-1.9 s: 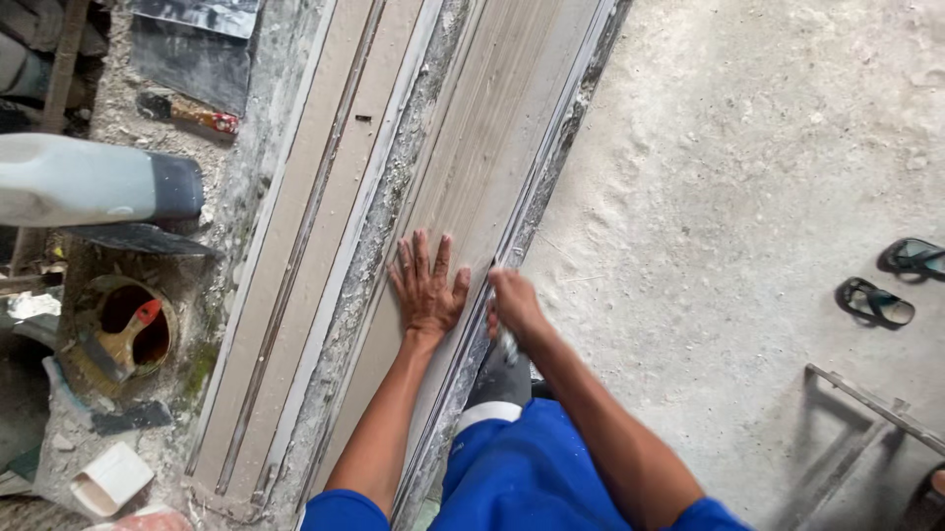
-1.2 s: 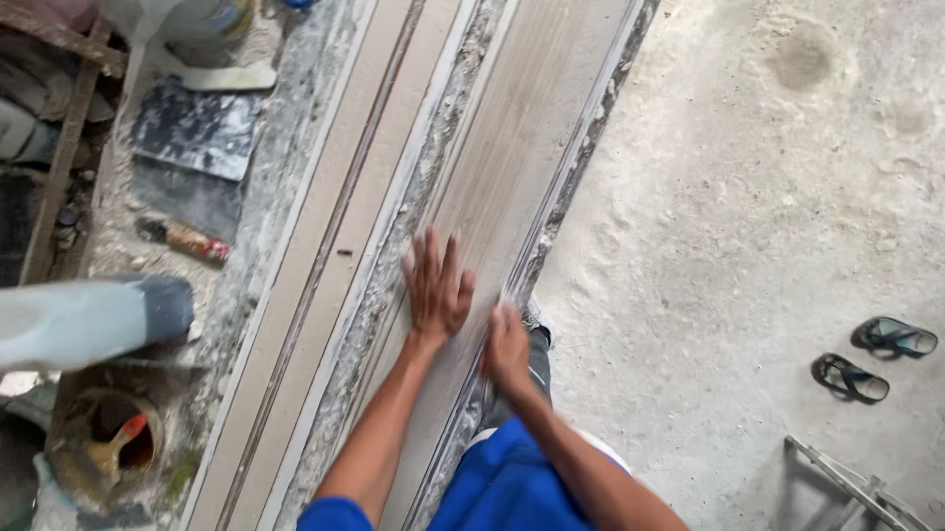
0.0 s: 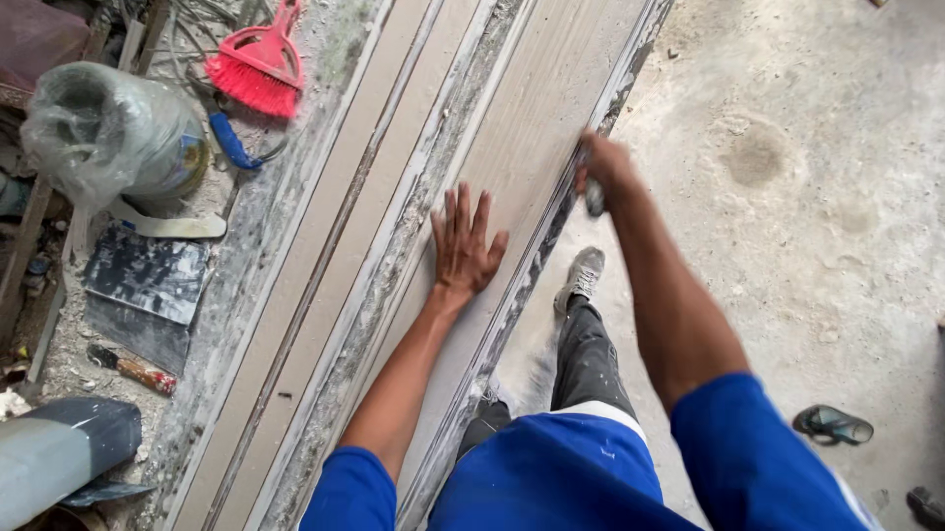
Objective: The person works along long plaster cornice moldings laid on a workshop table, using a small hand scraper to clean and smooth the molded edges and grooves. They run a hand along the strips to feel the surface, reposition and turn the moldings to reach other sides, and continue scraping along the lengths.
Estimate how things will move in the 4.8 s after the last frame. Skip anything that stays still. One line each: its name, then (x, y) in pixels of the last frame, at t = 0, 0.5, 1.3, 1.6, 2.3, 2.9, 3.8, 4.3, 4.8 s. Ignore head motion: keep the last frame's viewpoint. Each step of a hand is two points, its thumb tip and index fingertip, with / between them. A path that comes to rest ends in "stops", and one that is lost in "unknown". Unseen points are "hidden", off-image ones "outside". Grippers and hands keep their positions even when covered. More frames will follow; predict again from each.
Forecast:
small hand scraper: (592, 184) (581, 144) (610, 140) outside outside outside outside outside outside
left hand: (509, 230)/(487, 182) (559, 95)/(544, 53) (557, 112)/(541, 74) outside outside stops
right hand: (576, 118)/(569, 148) (584, 67)/(598, 70) (614, 52)/(596, 81) outside outside outside outside outside outside

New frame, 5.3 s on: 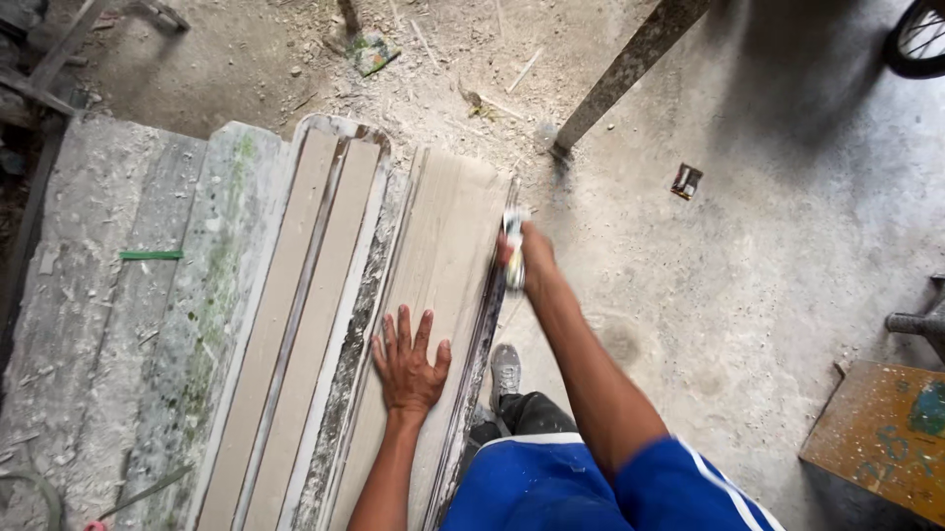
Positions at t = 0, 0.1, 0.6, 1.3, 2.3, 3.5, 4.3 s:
small hand scraper: (514, 254) (494, 318) (498, 349) (524, 256) (486, 383) (447, 404) (430, 398)
left hand: (446, 343)/(428, 310) (447, 343)/(429, 310) (450, 334)/(433, 301) (452, 334)/(437, 301) (446, 341)/(424, 310) (377, 447)/(346, 450) (432, 495)/(402, 499)
right hand: (518, 217)/(501, 225) (512, 263)/(494, 271) (492, 312)/(502, 299) (528, 208)/(522, 222) (474, 355)/(490, 332) (455, 400)/(456, 393) (433, 406)/(427, 397)

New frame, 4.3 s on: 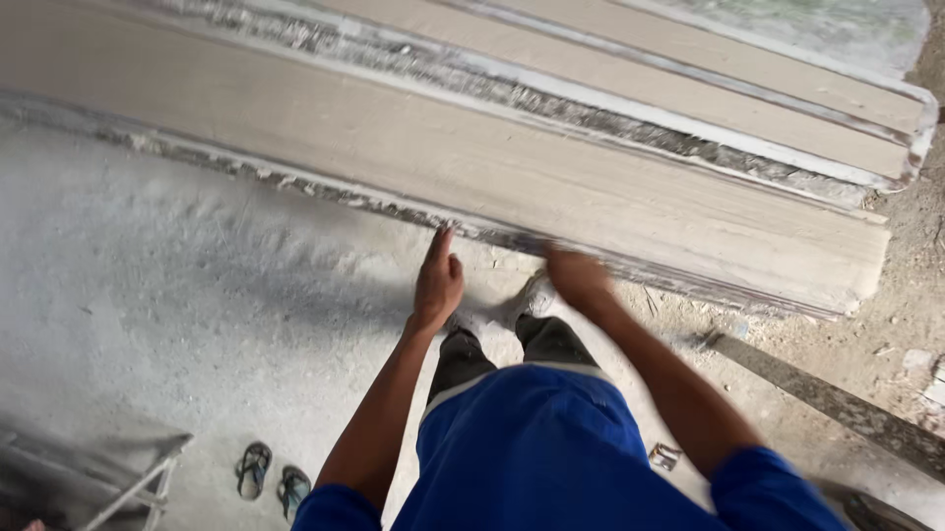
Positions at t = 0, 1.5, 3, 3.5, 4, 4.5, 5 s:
small hand scraper: (549, 251) (477, 209) (353, 187) (357, 184) (283, 158) (214, 156) (220, 162)
left hand: (453, 253)/(448, 222) (415, 223)/(403, 191) (291, 196)/(271, 159) (235, 187)/(229, 151) (179, 176)/(170, 138) (163, 169)/(145, 128) (125, 173)/(109, 137)
right hand: (545, 255)/(545, 245) (468, 210)/(482, 229) (337, 188)/(358, 187) (344, 195)/(366, 179) (272, 163)/(301, 163) (201, 157)/(224, 138) (209, 170)/(235, 156)

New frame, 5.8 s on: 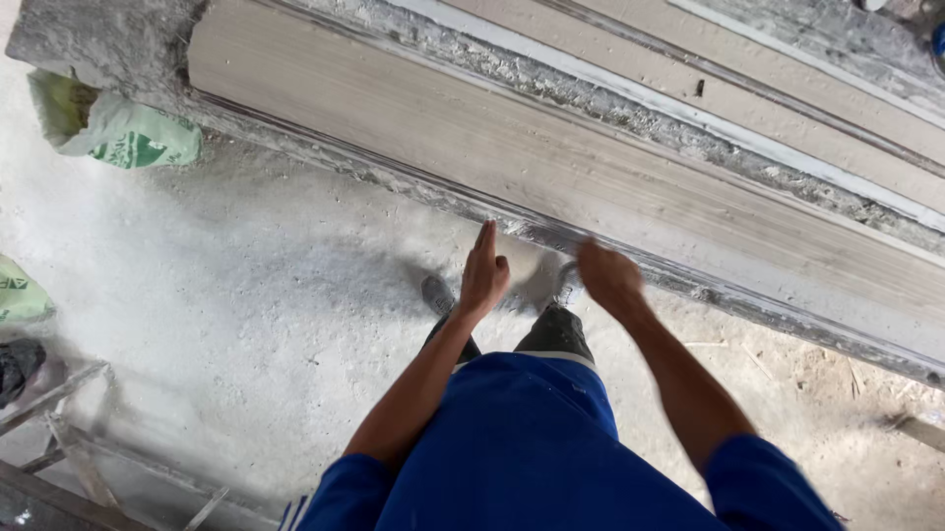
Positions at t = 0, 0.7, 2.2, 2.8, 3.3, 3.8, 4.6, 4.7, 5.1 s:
small hand scraper: (577, 246) (531, 243) (492, 223) (374, 197) (301, 177) (449, 310) (648, 321) (651, 323) (726, 347)
left hand: (498, 255)/(492, 217) (439, 240)/(432, 203) (332, 193)/(324, 156) (289, 194)/(274, 160) (264, 187)/(254, 165) (220, 179)/(212, 144) (566, 240)/(596, 203) (620, 273)/(656, 219) (596, 281)/(632, 218)
right hand: (580, 254)/(587, 251) (528, 248)/(537, 254) (478, 232)/(497, 217) (385, 222)/(383, 205) (304, 201)/(296, 178) (477, 270)/(485, 267) (679, 311)/(672, 307) (700, 321)/(689, 316) (762, 340)/(757, 341)

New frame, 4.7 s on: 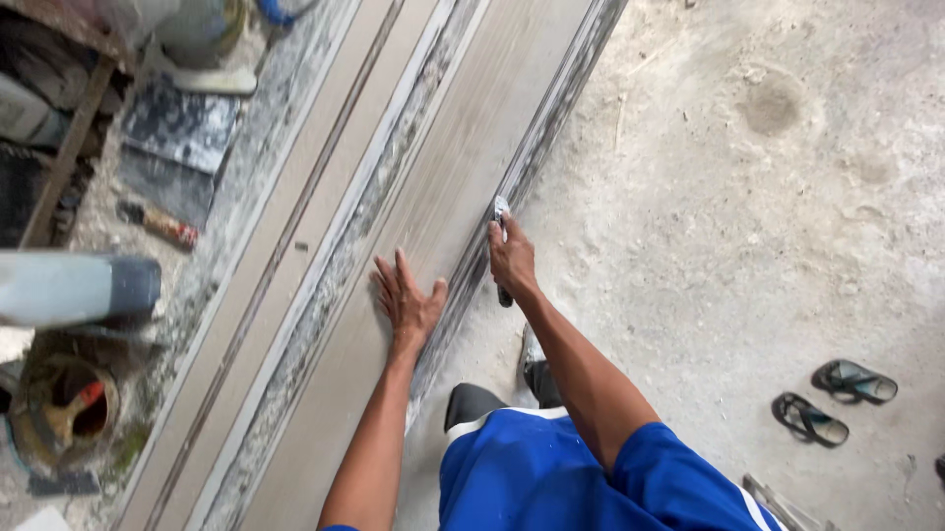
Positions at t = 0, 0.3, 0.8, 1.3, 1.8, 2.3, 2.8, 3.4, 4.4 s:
small hand scraper: (502, 251) (536, 176) (618, 44) outside outside outside outside outside outside
left hand: (444, 282)/(395, 246) (463, 290)/(404, 252) (449, 292)/(390, 260) (520, 36)/(451, 24) outside outside outside outside outside
right hand: (500, 207)/(504, 206) (528, 144)/(536, 138) outside/(614, 6) outside outside outside outside outside outside

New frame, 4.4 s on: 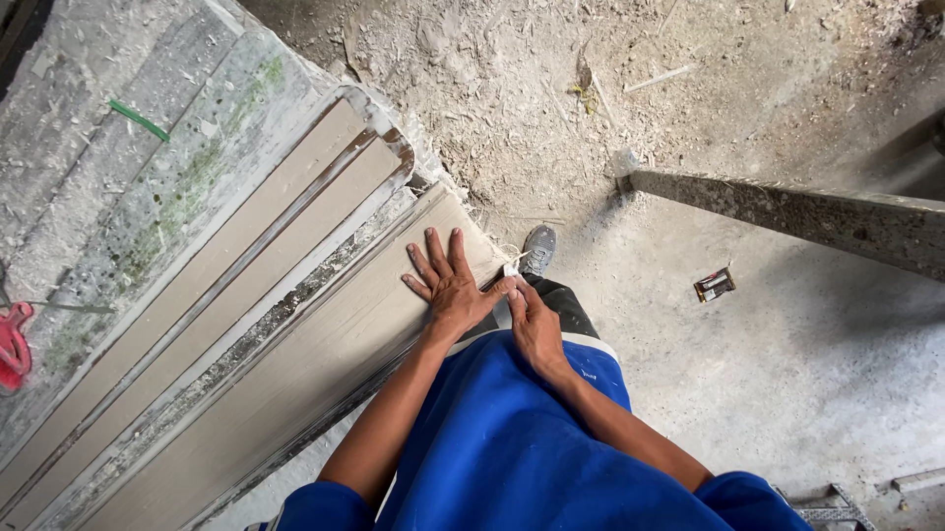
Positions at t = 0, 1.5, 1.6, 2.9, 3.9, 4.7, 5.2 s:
small hand scraper: (515, 282) (508, 264) (505, 255) (495, 244) (476, 204) (479, 239) (552, 335)
left hand: (514, 285)/(452, 232) (502, 266)/(445, 223) (499, 258)/(445, 220) (480, 289)/(433, 222) (472, 289)/(429, 221) (460, 293)/(418, 225) (455, 297)/(416, 229)
right hand: (513, 294)/(517, 281) (504, 271)/(506, 259) (503, 258)/(501, 253) (486, 236)/(486, 237) (477, 202)/(482, 206) (475, 225)/(479, 245) (521, 276)/(519, 289)

